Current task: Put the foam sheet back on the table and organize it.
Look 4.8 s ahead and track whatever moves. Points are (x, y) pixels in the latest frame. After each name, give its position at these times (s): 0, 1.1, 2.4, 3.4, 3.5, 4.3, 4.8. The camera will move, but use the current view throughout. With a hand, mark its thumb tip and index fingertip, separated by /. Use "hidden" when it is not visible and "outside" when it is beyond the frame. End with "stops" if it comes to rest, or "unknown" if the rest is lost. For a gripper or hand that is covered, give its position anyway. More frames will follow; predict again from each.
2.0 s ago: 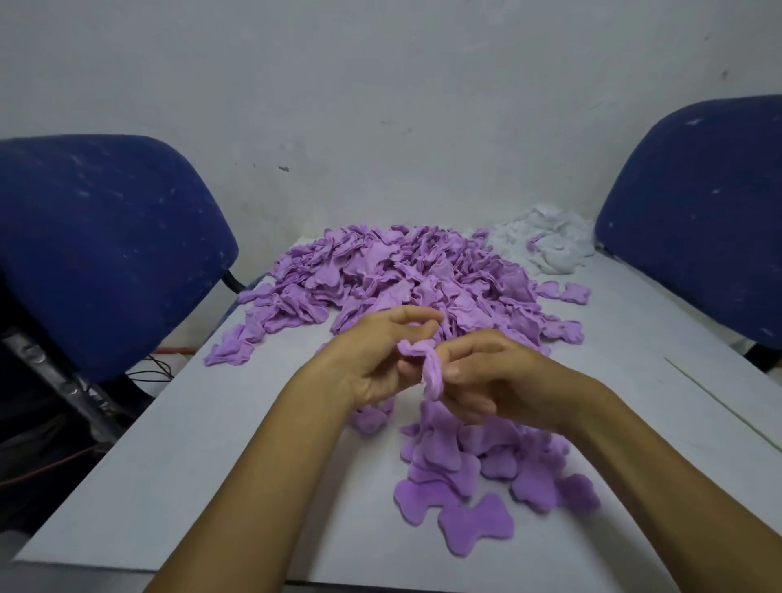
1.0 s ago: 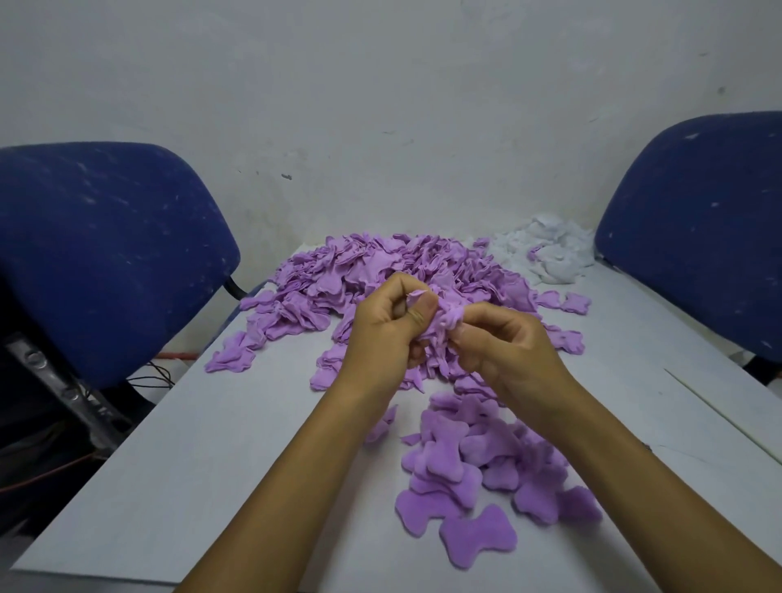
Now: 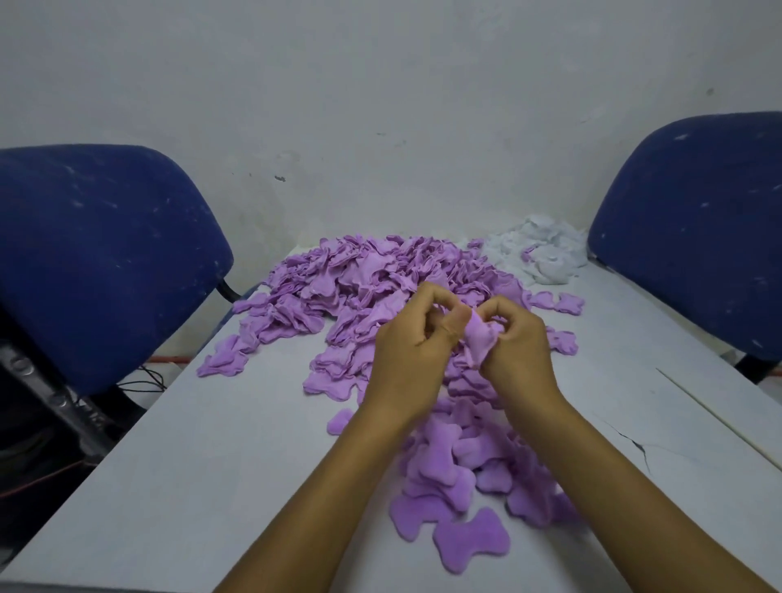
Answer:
purple bone-shaped foam piece: (478, 335) (417, 350) (473, 322) (448, 306) (455, 312) (467, 315) (469, 319)
left hand: (465, 310)/(464, 317) (411, 331)/(412, 317) (479, 317)/(477, 312) (445, 323)/(440, 298) (456, 335)/(457, 319) (464, 326)/(468, 324) (467, 325)/(467, 323)
right hand: (463, 326)/(474, 332) (411, 364)/(440, 396) (467, 327)/(475, 335) (455, 311)/(459, 297) (461, 306)/(462, 296) (470, 306)/(466, 308) (465, 320)/(468, 316)

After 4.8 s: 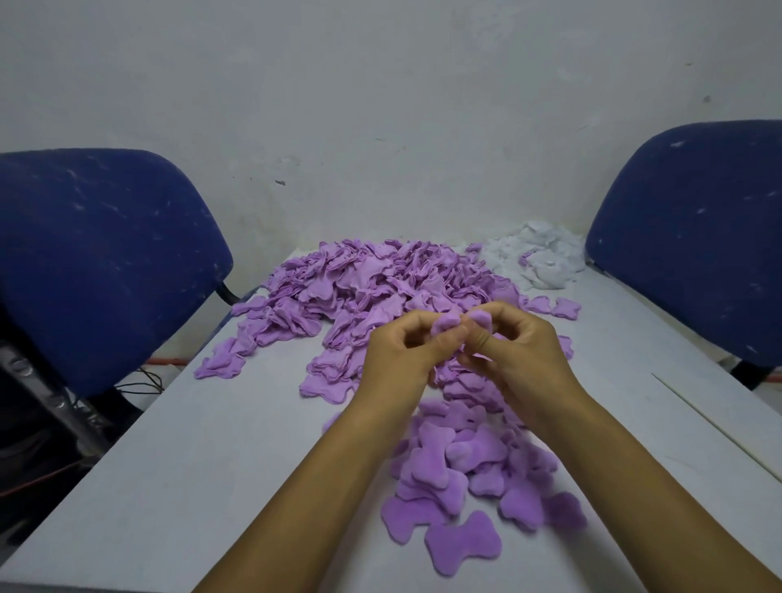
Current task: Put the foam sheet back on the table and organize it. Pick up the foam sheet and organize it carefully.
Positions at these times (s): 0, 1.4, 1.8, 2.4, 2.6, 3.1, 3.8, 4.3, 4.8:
purple bone-shaped foam piece: (462, 323) (469, 329) (440, 321) (425, 329) (427, 339) (483, 450) stops
left hand: (460, 330)/(460, 327) (447, 375)/(476, 347) (454, 349)/(433, 326) (417, 323)/(417, 316) (425, 331)/(427, 317) (414, 313)/(425, 320) (409, 358)/(425, 328) (414, 322)/(415, 326) (419, 311)/(418, 317)
right hand: (457, 324)/(461, 321) (469, 313)/(480, 316) (454, 316)/(457, 314) (447, 317)/(433, 311) (440, 331)/(433, 328) (460, 316)/(456, 330) (427, 350)/(436, 353) (436, 324)/(435, 315) (425, 327)/(411, 323)

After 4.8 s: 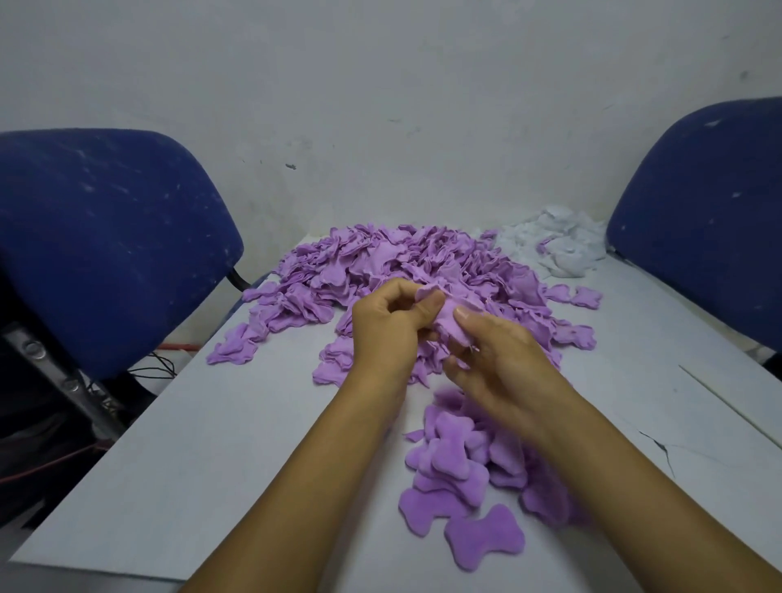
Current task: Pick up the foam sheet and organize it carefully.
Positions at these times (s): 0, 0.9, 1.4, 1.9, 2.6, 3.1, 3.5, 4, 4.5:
purple bone-shaped foam piece: (447, 313) (445, 304) (471, 319) (476, 338) (434, 350) (450, 315) (437, 314) (473, 328) (463, 338)
left hand: (440, 297)/(439, 302) (441, 296)/(438, 302) (483, 322)/(469, 335) (464, 316)/(469, 323) (430, 318)/(434, 317) (447, 304)/(450, 317) (438, 304)/(437, 307) (475, 328)/(473, 334) (451, 316)/(455, 316)
right hand: (446, 314)/(432, 309) (444, 317)/(445, 327) (484, 329)/(495, 335) (455, 329)/(470, 340) (420, 362)/(435, 379) (464, 324)/(453, 325) (430, 342)/(431, 331) (462, 332)/(478, 337) (451, 322)/(471, 326)

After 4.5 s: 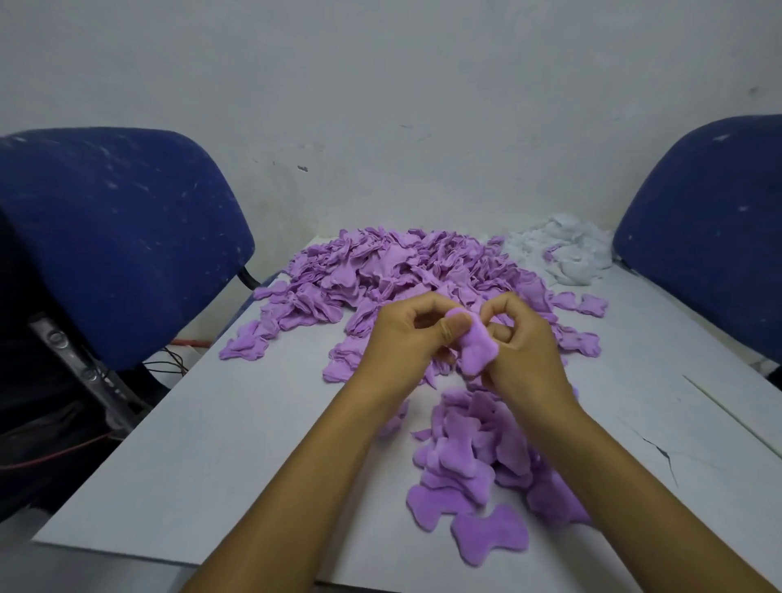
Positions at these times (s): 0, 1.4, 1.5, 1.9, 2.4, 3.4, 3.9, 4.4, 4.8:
purple bone-shaped foam piece: (473, 341) (481, 316) (488, 317) (499, 321) (503, 311) (483, 323) (527, 392) stops
left hand: (463, 319)/(467, 319) (487, 352)/(498, 323) (490, 328)/(505, 320) (495, 322)/(498, 336) (512, 347)/(496, 345) (455, 316)/(460, 305) (452, 316)/(468, 333) (499, 346)/(513, 340) (500, 351)/(512, 327)
right hand: (462, 325)/(481, 329) (478, 314)/(474, 316) (484, 306)/(479, 308) (491, 310)/(494, 309) (508, 299)/(506, 302) (503, 313)/(500, 309) (544, 342)/(533, 342) (524, 362)/(534, 330) (519, 374)/(522, 321)

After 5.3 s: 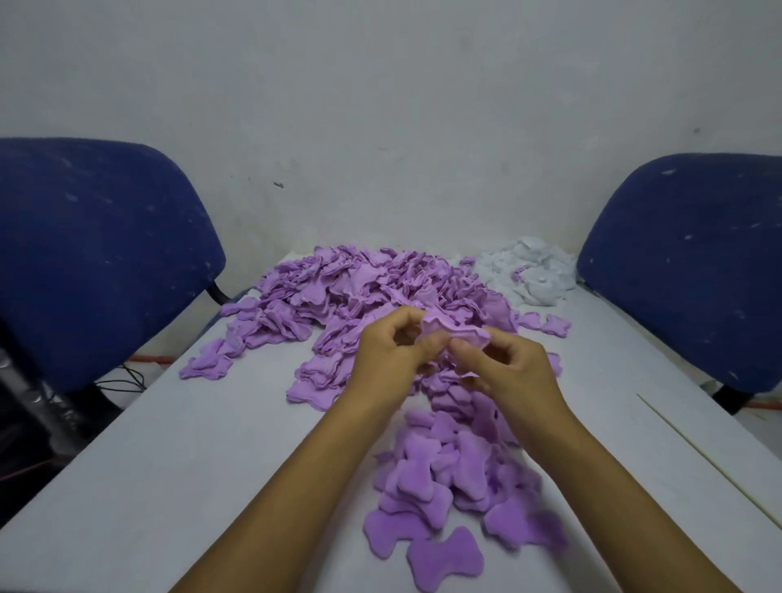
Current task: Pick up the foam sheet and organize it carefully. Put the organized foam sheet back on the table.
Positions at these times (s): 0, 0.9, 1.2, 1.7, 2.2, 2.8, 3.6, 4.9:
purple bone-shaped foam piece: (452, 331) (400, 361) (395, 384) (408, 347) (429, 332) (460, 362) (411, 360) (426, 344)
left hand: (444, 335)/(437, 339) (394, 330)/(395, 321) (396, 353)/(401, 341) (410, 324)/(406, 332) (423, 327)/(420, 336) (447, 333)/(444, 323) (406, 329)/(408, 330) (424, 334)/(428, 335)
right hand: (449, 344)/(450, 346) (417, 357)/(399, 349) (401, 399)/(406, 418) (413, 359)/(406, 353) (435, 349)/(440, 355) (437, 343)/(458, 351) (414, 374)/(412, 370) (431, 353)/(427, 356)

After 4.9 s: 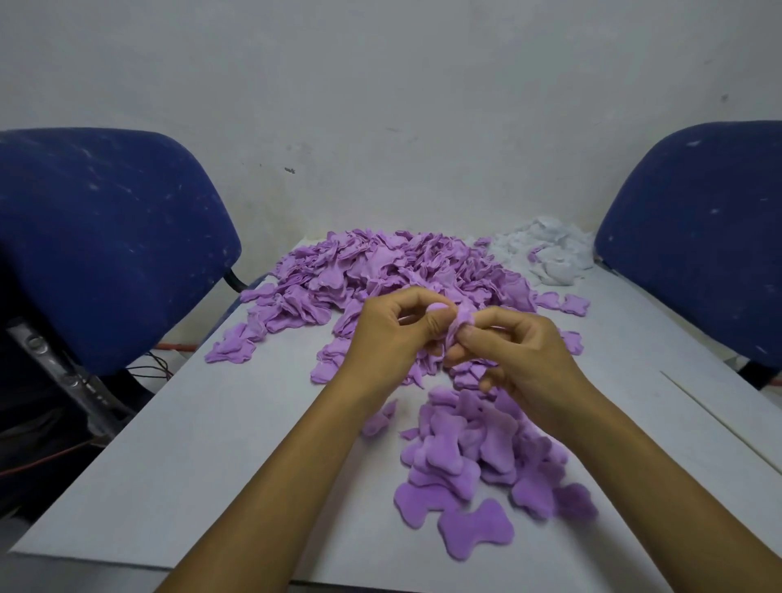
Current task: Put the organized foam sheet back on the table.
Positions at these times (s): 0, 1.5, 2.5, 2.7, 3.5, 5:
purple bone-shaped foam piece: (453, 322) (466, 312) (470, 321) (479, 329) (505, 323) (447, 431)
left hand: (450, 313)/(453, 314) (465, 315)/(458, 292) (460, 319)/(491, 324) (475, 320)/(504, 327) (509, 321)/(500, 375) (466, 343)/(477, 345)
right hand: (459, 330)/(455, 334) (465, 324)/(464, 308) (478, 317)/(486, 315) (480, 316)/(489, 314) (493, 305)/(503, 305) (497, 368)/(516, 373)

